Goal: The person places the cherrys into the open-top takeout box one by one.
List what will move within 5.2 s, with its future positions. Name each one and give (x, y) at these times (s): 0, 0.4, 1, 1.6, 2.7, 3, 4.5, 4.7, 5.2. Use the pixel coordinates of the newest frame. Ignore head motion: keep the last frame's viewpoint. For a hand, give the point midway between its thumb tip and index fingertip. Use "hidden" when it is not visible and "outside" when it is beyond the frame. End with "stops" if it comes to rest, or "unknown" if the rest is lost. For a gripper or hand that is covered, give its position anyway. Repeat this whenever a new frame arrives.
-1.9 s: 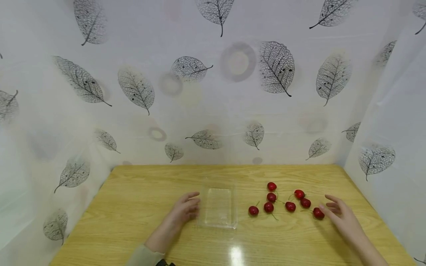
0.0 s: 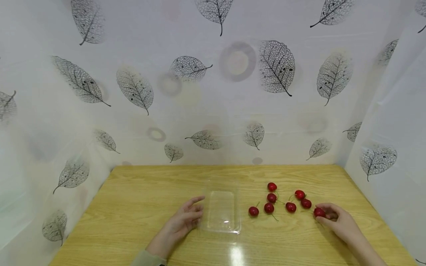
dark red cherry: (319, 213) (319, 209) (304, 200) (283, 194) (254, 195) (246, 196) (224, 213) stops
right hand: (317, 212) (317, 208) (301, 200) (280, 194) (251, 195) (243, 196) (223, 215) stops

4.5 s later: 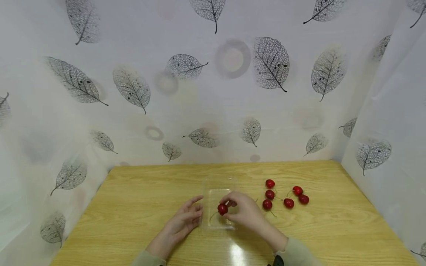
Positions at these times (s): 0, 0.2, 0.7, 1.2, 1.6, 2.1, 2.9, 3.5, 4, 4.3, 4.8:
right hand: (222, 211) (222, 212) (222, 209) (221, 208) (223, 205) (227, 198) (251, 187) (272, 182) (288, 180) (298, 181) (306, 188)

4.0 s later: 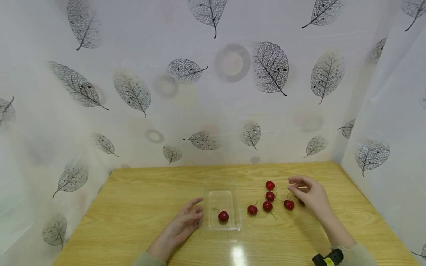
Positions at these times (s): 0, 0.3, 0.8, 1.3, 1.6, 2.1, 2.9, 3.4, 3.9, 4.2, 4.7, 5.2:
dark red cherry: (303, 201) (303, 201) (303, 201) (303, 201) (303, 201) (303, 201) (304, 201) (304, 200) (303, 196) (293, 192) (274, 190) (254, 190)
right hand: (289, 183) (298, 185) (307, 191) (308, 196) (307, 198) (304, 198) (305, 199) (305, 200) (303, 195) (294, 192) (274, 191) (254, 189)

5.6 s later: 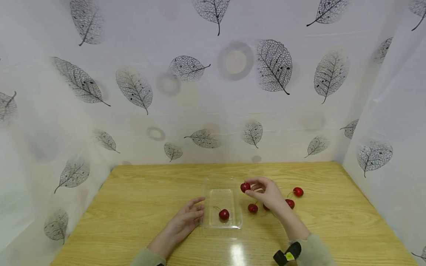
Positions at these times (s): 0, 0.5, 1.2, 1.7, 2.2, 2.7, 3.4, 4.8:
dark red cherry: (245, 188) (235, 192) (222, 203) (220, 210) (218, 212) (213, 218) stops
right hand: (246, 187) (235, 191) (222, 204) (219, 210) (218, 213) (218, 211) (228, 197) (274, 183)

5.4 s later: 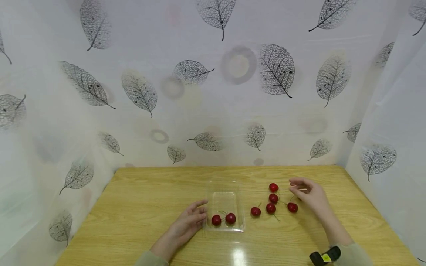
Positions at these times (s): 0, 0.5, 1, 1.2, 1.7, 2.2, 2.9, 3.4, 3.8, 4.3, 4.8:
bright red cherry: (301, 195) (301, 195) (301, 195) (301, 195) (301, 195) (301, 195) (300, 193) (292, 191) (281, 188) (266, 189) (252, 191)
right hand: (290, 184) (300, 186) (305, 189) (305, 190) (303, 193) (301, 193) (300, 192) (292, 190) (281, 188) (266, 188) (252, 191)

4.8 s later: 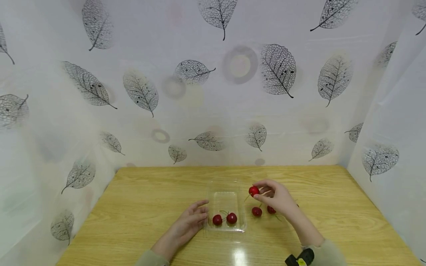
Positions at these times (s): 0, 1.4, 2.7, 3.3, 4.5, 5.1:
bright red cherry: (254, 191) (230, 209) (225, 218) stops
right hand: (253, 191) (229, 210) (230, 209) (240, 201) (274, 196) (289, 198)

